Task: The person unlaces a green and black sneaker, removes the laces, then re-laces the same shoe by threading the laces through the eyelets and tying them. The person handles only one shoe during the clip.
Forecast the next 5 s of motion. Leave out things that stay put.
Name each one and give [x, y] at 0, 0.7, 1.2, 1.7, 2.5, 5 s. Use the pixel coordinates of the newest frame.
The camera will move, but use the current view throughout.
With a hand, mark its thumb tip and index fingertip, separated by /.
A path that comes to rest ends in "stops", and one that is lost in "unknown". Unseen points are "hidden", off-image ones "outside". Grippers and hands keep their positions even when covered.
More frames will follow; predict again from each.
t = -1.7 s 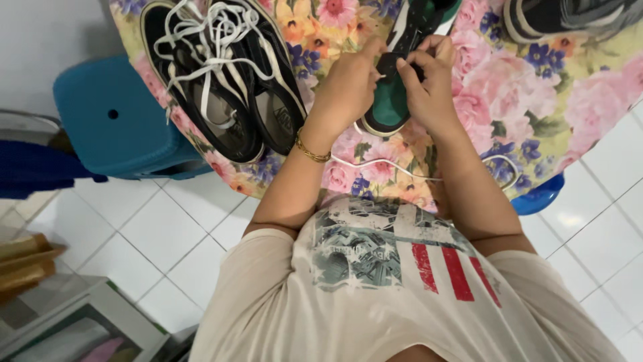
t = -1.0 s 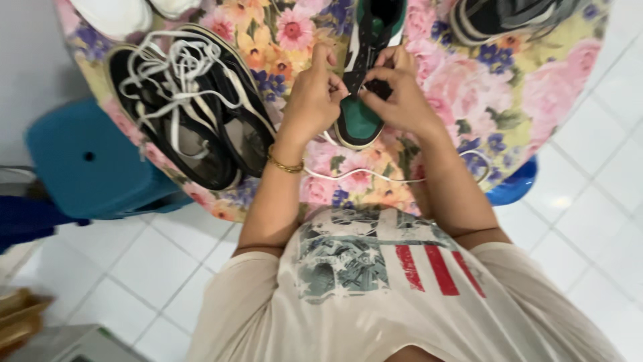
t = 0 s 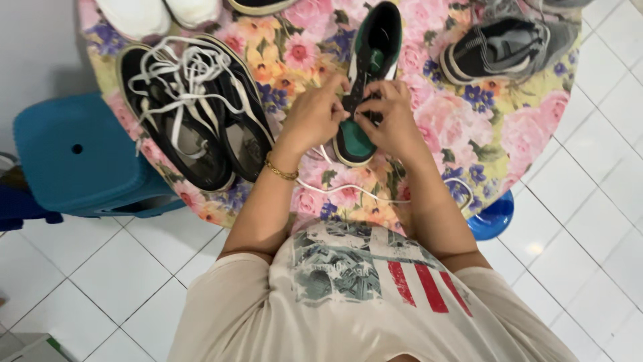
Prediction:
green and black sneaker: [368, 80] [361, 92] [362, 86] [363, 84] [363, 84] [366, 91]
white shoelace: [374, 196] [381, 195] [379, 197] [383, 197] [380, 194] [315, 107]
left hand: [345, 113]/[345, 90] [356, 98]/[360, 70] [357, 97]/[352, 74] [335, 114]/[339, 98] [334, 111]/[339, 89] [213, 125]/[197, 116]
right hand: [359, 123]/[359, 115] [387, 88]/[387, 84] [362, 114]/[364, 105] [365, 113]/[362, 106] [358, 116]/[359, 110] unknown

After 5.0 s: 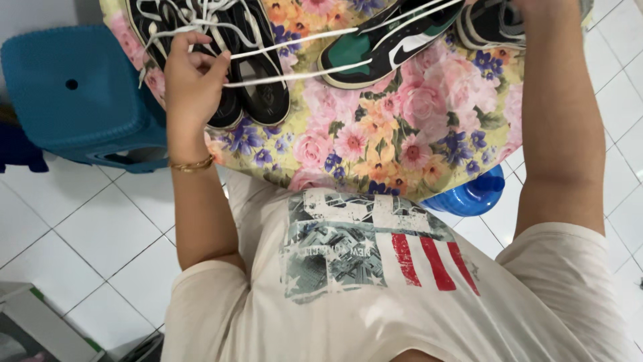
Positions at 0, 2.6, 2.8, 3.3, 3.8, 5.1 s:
green and black sneaker: [392, 38] [398, 34] [390, 34] [380, 47] [370, 52] [379, 61]
white shoelace: [337, 50] [417, 1] [404, 2] [384, 27] [370, 36] [352, 60]
left hand: [228, 55]/[209, 44] [334, 47]/[333, 42] [342, 24]/[338, 10] [322, 47]/[317, 48] [281, 66]/[273, 67] [288, 89]/[283, 90]

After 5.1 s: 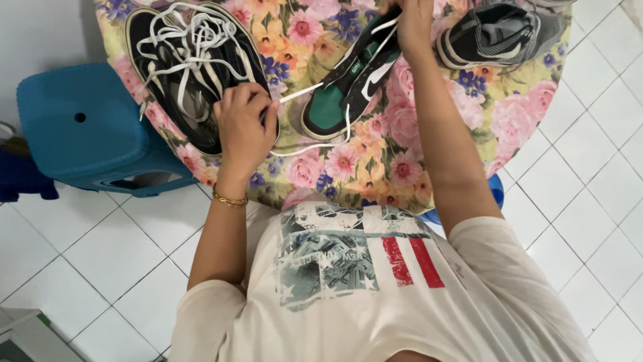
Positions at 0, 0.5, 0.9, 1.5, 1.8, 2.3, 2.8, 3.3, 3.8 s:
green and black sneaker: [357, 76] [353, 74] [350, 70] [348, 70] [346, 78] [338, 83] [339, 82] [341, 76] [339, 82]
white shoelace: [332, 76] [323, 75] [321, 77] [317, 77] [313, 85] [306, 89] stops
left hand: [274, 106]/[269, 107] [239, 116]/[230, 119] [237, 121]/[229, 122] [232, 125]/[224, 128] [228, 131]/[221, 135] [237, 129]/[226, 138] [226, 129]/[219, 141] [222, 130]/[217, 140] [224, 130]/[219, 133]

